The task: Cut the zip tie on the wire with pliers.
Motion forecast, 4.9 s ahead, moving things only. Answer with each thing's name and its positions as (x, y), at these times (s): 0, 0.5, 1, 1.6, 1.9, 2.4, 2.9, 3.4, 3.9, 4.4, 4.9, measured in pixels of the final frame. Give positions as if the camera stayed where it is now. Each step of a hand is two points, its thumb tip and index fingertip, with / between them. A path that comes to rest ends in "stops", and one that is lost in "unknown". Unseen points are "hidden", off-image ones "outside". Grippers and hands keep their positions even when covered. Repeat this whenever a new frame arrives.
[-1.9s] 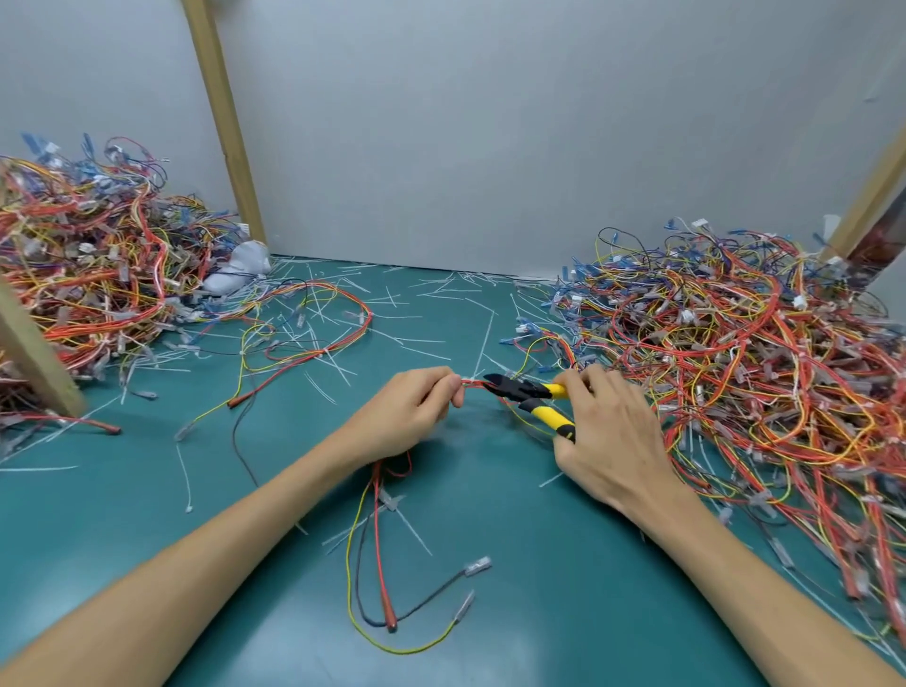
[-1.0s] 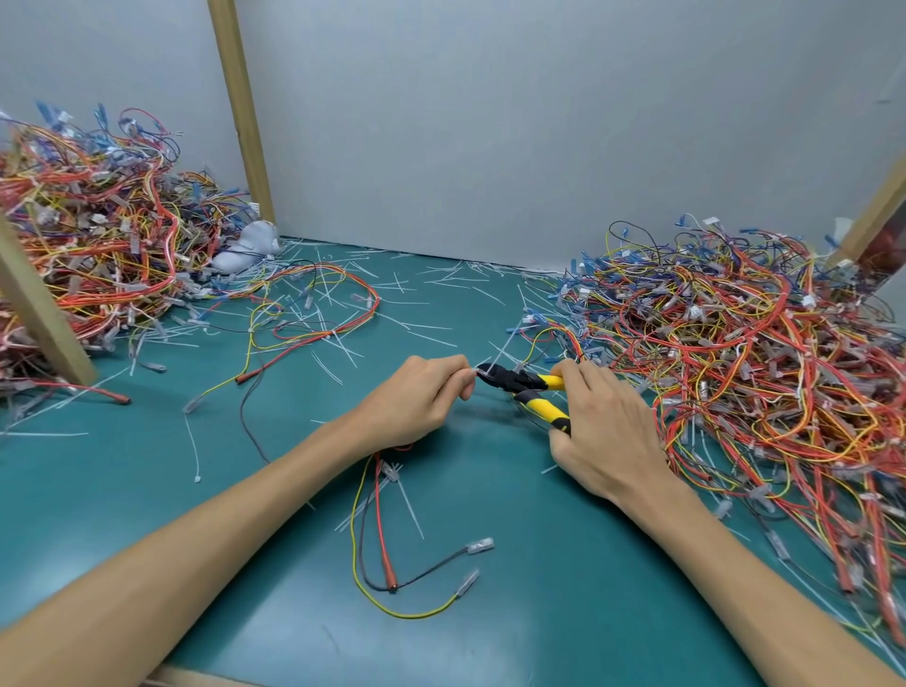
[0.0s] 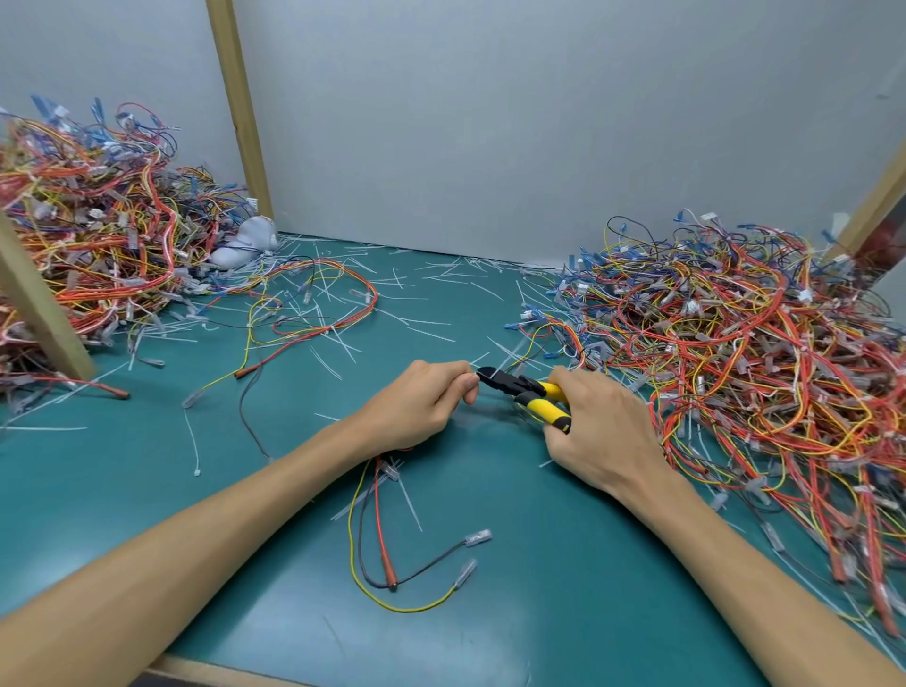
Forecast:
right hand: (547, 421)/(559, 405) (541, 420)/(557, 407) (544, 417)/(563, 413) (536, 411)/(568, 413) (531, 412)/(558, 396) (534, 413)/(551, 388) (541, 410)/(572, 411) (539, 410)/(563, 401) (543, 410)/(574, 411) (545, 413)/(550, 385) (555, 417)/(575, 404)

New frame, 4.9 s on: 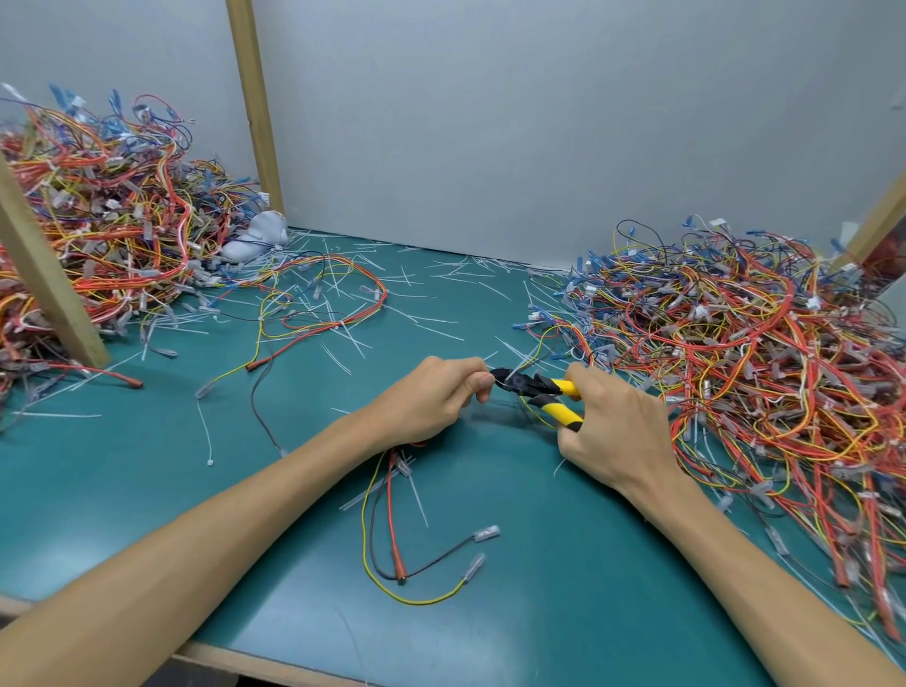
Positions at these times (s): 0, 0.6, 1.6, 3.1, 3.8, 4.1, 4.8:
right hand: (563, 417)/(583, 404) (575, 425)/(567, 378) (560, 424)/(566, 384) (561, 428)/(579, 415) (552, 427)/(559, 390) (559, 426)/(566, 398) (569, 428)/(575, 400)

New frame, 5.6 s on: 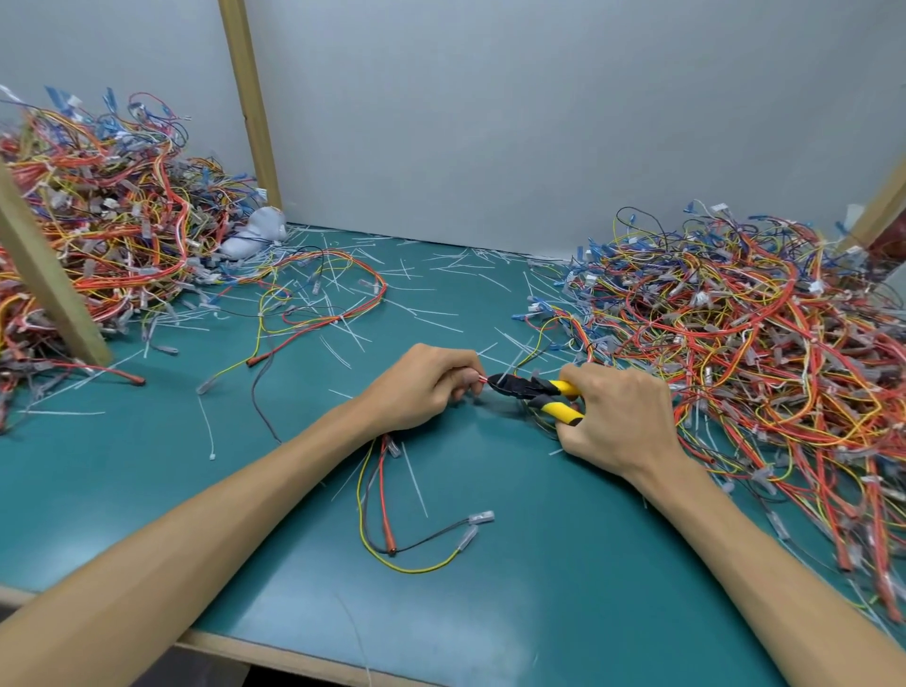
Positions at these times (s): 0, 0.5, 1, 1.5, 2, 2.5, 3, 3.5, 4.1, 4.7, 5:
red, yellow and black wire harness: (481, 380) (481, 374) (483, 377) (482, 375) (482, 376) (482, 375) (483, 377) (483, 375) (476, 372) (499, 352) (511, 339)
left hand: (471, 368)/(476, 389) (468, 365)/(472, 386) (469, 365)/(473, 387) (468, 364)/(472, 387) (468, 365)/(472, 387) (468, 364)/(472, 386) (468, 365)/(470, 387) (467, 363)/(470, 385) (462, 339)/(493, 362) (457, 331)/(466, 335) (471, 367)/(439, 376)
right hand: (557, 413)/(583, 407) (568, 413)/(573, 385) (555, 417)/(566, 389) (555, 412)/(566, 387) (563, 406)/(566, 374) (547, 401)/(584, 401) (547, 403)/(579, 405) (553, 405)/(583, 408) (551, 417)/(543, 384) (542, 421)/(533, 376) (557, 399)/(556, 352)

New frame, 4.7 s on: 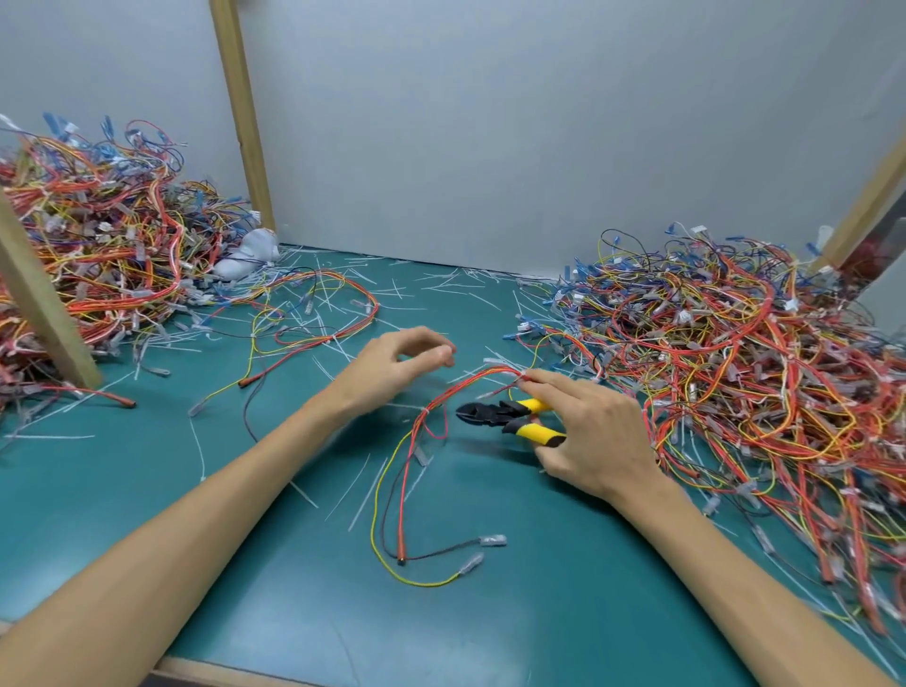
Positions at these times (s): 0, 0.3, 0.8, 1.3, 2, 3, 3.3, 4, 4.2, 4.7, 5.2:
yellow and black cutting pliers: (518, 419) (535, 397) (510, 440) (552, 395) (542, 409) (532, 402) (534, 404) (540, 406) stops
red, yellow and black wire harness: (488, 371) (500, 358) (465, 346) (458, 367) (486, 410) (486, 408) (485, 406) (493, 405) stops
left hand: (447, 350)/(456, 355) (462, 385)/(430, 395) (414, 317)/(420, 311) (424, 336)/(425, 337) (471, 406)/(471, 404) (465, 398)/(458, 418) (467, 396)/(461, 419) (476, 390)/(480, 410) stops
right hand: (531, 438)/(522, 394) (546, 417)/(544, 371) (525, 452)/(500, 405) (528, 401)/(528, 391) (558, 431)/(554, 403) (572, 416)/(568, 396) (565, 410)/(568, 392) (553, 425)/(556, 403) (560, 424)/(569, 410) (555, 427)/(578, 424) (552, 427)/(573, 420)

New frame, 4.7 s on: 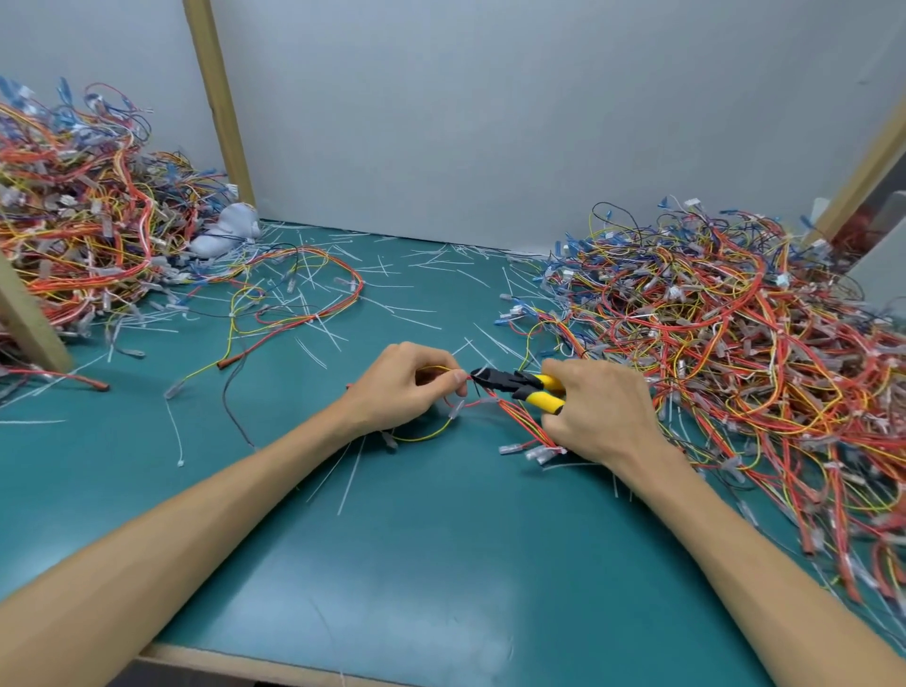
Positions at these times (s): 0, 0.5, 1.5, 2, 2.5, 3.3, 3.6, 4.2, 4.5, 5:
right hand: (543, 405)/(566, 402) (540, 405)/(560, 398) (540, 405)/(545, 373) (532, 402)/(550, 389) (532, 403)/(563, 403) (530, 402)/(565, 406) (533, 403)/(561, 413) (530, 380)/(536, 417) (514, 384)/(567, 409) (520, 390)/(575, 410)

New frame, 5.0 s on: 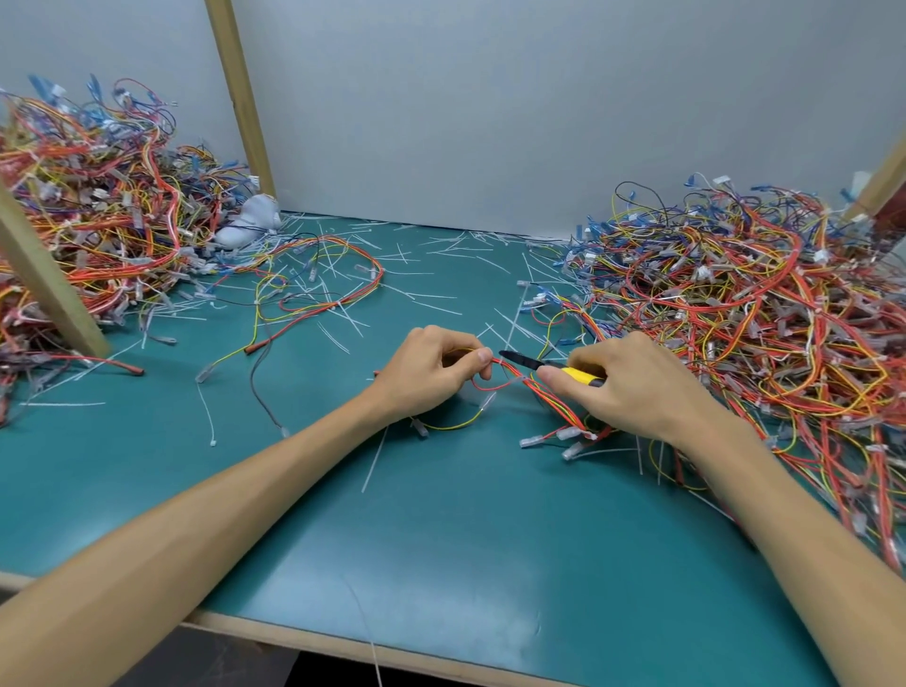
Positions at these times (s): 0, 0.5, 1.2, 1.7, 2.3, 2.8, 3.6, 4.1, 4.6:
yellow and black cutting pliers: (559, 371) (553, 372) (552, 374) (551, 363) (549, 365) (547, 369) (546, 368) (605, 314) (637, 325)
red, yellow and black wire harness: (511, 368) (508, 370) (508, 374) (510, 369) (506, 368) (506, 372) (506, 372) (466, 344) (484, 369)
left hand: (486, 353)/(485, 379) (486, 351)/(485, 379) (486, 353)/(482, 380) (484, 346)/(490, 370) (481, 354)/(488, 360) (481, 357)/(489, 359) (480, 356)/(491, 356) (409, 308)/(425, 307) (427, 324)/(469, 299)
right hand: (544, 371)/(600, 391) (538, 373)/(590, 390) (540, 375)/(583, 390) (535, 373)/(565, 351) (537, 373)/(568, 351) (534, 376)/(568, 357) (531, 375)/(563, 355) (590, 319)/(613, 302) (651, 290)/(606, 332)

